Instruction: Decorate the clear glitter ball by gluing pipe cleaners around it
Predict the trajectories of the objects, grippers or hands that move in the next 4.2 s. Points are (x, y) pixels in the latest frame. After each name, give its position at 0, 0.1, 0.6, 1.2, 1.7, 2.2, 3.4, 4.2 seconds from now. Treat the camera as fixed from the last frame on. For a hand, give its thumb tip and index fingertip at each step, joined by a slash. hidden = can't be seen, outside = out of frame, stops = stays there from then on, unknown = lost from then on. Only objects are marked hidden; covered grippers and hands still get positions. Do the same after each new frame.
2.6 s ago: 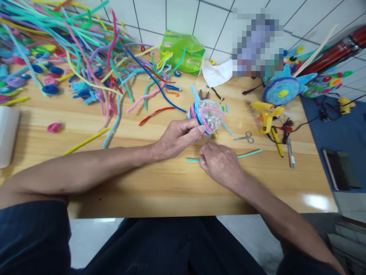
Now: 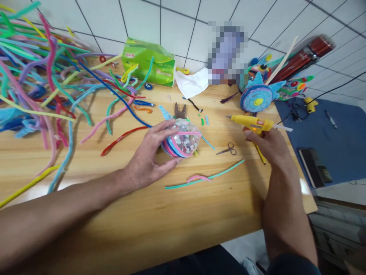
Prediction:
yellow hot glue gun: (252, 124) (249, 126) (239, 127) (241, 126) (262, 113) (249, 111) (251, 113) (253, 110)
right hand: (244, 131)/(244, 131) (242, 134)/(244, 134) (234, 135)/(238, 137) (236, 133)/(240, 135) (251, 121)/(250, 122) (242, 120)/(244, 123) (246, 121)/(245, 125) (246, 119)/(246, 123)

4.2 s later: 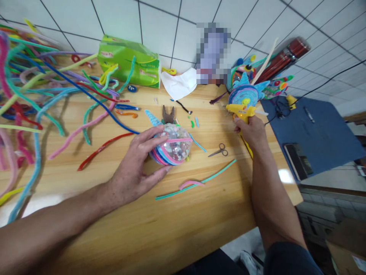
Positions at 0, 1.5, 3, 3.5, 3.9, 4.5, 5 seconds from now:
yellow hot glue gun: (241, 111) hidden (235, 107) (238, 103) (236, 106) (223, 106) (222, 105)

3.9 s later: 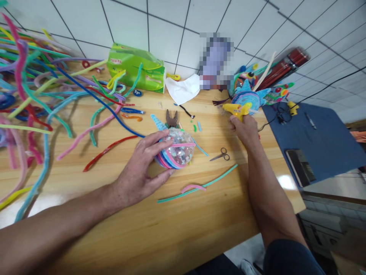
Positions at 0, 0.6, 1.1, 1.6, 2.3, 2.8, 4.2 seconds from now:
yellow hot glue gun: (237, 111) (225, 111) (224, 110) (238, 110) (239, 108) (235, 109) (177, 98)
right hand: (231, 116)/(232, 121) (222, 117)/(223, 119) (221, 117)/(224, 119) (233, 115)/(234, 117) (232, 114)/(234, 117) (231, 114)/(233, 118) (179, 106)/(184, 109)

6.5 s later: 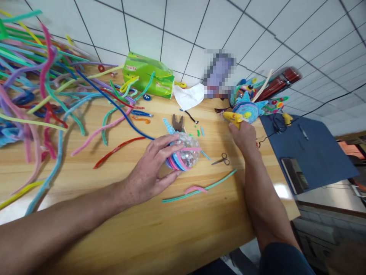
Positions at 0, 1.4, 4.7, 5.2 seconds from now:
yellow hot glue gun: (234, 118) (231, 121) (223, 131) (223, 131)

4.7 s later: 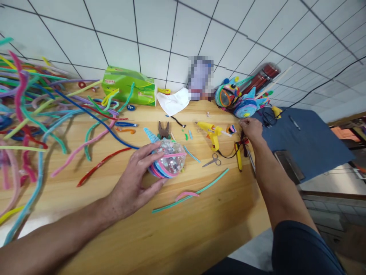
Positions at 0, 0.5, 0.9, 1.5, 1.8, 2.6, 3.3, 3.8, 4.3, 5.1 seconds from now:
yellow hot glue gun: (212, 132) (212, 132) (212, 132) (212, 132) (210, 131) (209, 131) (267, 121) (252, 126) (251, 125) (263, 157)

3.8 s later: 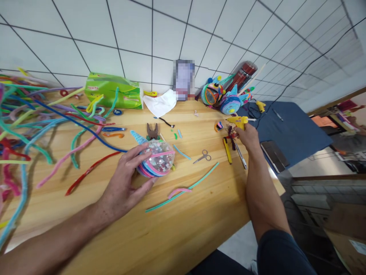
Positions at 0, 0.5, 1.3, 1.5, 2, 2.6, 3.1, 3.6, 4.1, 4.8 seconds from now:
yellow hot glue gun: (239, 121) (238, 121) (250, 149) (249, 159) (242, 154) (245, 136) (247, 160) (235, 150) (242, 156) (225, 153)
right hand: (234, 126)/(235, 128) (234, 126)/(235, 128) (246, 158)/(245, 159) (248, 170)/(246, 168) (244, 165)/(243, 166) (241, 146)/(240, 146) (244, 169)/(242, 167) (234, 158)/(235, 160) (242, 165)/(242, 166) (223, 163)/(221, 159)

